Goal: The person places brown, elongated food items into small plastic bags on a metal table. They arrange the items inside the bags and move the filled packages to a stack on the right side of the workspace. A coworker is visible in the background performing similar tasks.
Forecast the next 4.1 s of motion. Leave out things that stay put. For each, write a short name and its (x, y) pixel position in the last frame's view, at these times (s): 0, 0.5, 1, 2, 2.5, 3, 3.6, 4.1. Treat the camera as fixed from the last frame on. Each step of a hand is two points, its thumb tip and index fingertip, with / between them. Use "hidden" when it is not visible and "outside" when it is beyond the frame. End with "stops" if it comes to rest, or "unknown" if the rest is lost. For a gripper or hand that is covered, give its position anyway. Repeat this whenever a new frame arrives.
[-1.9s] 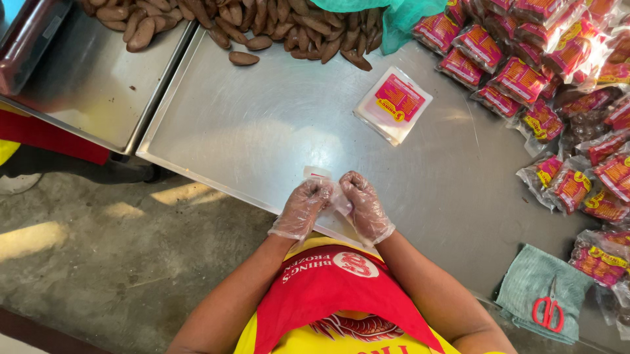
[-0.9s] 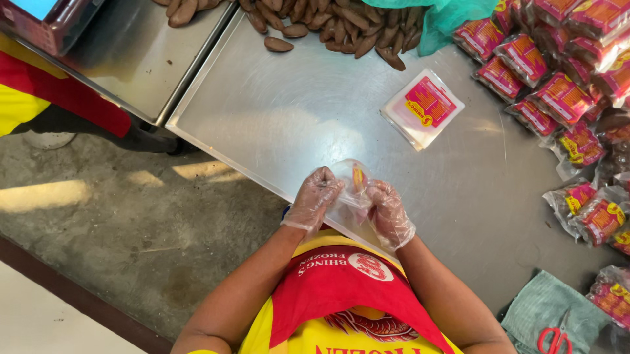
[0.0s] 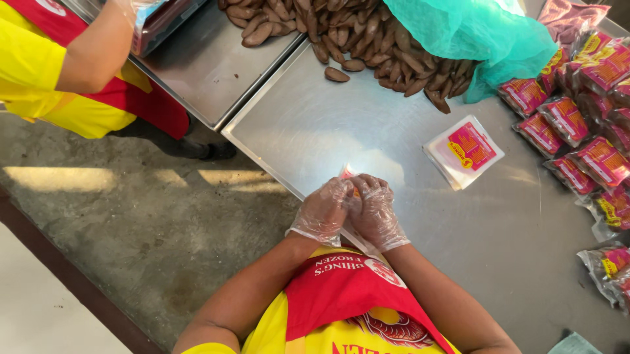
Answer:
clear plastic bag with pink and yellow label: (349, 195) (344, 196) (344, 205) (359, 212) (361, 213) (330, 188) (327, 186) (328, 181)
left hand: (345, 198)/(348, 190) (331, 206)/(337, 203) (328, 217)/(334, 212) (338, 214)/(350, 205) (349, 215)/(351, 211) (310, 196)/(320, 192) (309, 201)/(320, 196) (308, 189)/(319, 188)
right hand: (349, 196)/(349, 179) (354, 211)/(350, 195) (369, 221)/(355, 211) (378, 229)/(372, 216) (376, 227)/(369, 219) (346, 201)/(340, 196) (344, 197)/(340, 193) (345, 193)/(337, 189)

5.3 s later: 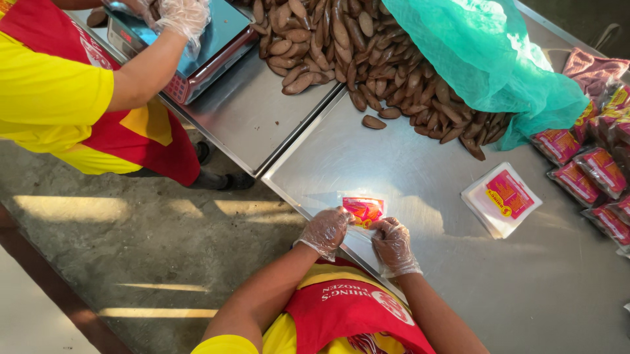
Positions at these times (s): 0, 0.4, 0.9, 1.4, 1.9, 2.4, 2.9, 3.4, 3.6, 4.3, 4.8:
clear plastic bag with pink and yellow label: (360, 216) (362, 209) (415, 233) (417, 230) (417, 231) (400, 206) (393, 199) (391, 193) stops
brown elongated sausage piece: hidden hidden hidden hidden hidden (318, 156) (316, 156) (368, 210) (374, 195) (387, 178) (386, 180)
left hand: (345, 223)/(352, 220) (343, 224)/(356, 214) (339, 241)/(338, 221) (326, 237)/(324, 219) (323, 234)/(323, 221) (328, 190)/(329, 191) (314, 158)/(312, 151) (366, 213)/(364, 218) (372, 208)/(367, 205) (368, 191)/(370, 182) (325, 173)/(321, 160)
right hand: (378, 232)/(372, 228) (365, 231)/(362, 220) (410, 251)/(403, 239) (411, 249)/(409, 239) (411, 246)/(409, 234) (397, 224)/(391, 208) (384, 206)/(386, 194) (383, 196)/(384, 184) (380, 196)/(380, 180) (386, 201)/(382, 185) (390, 208)/(393, 183)

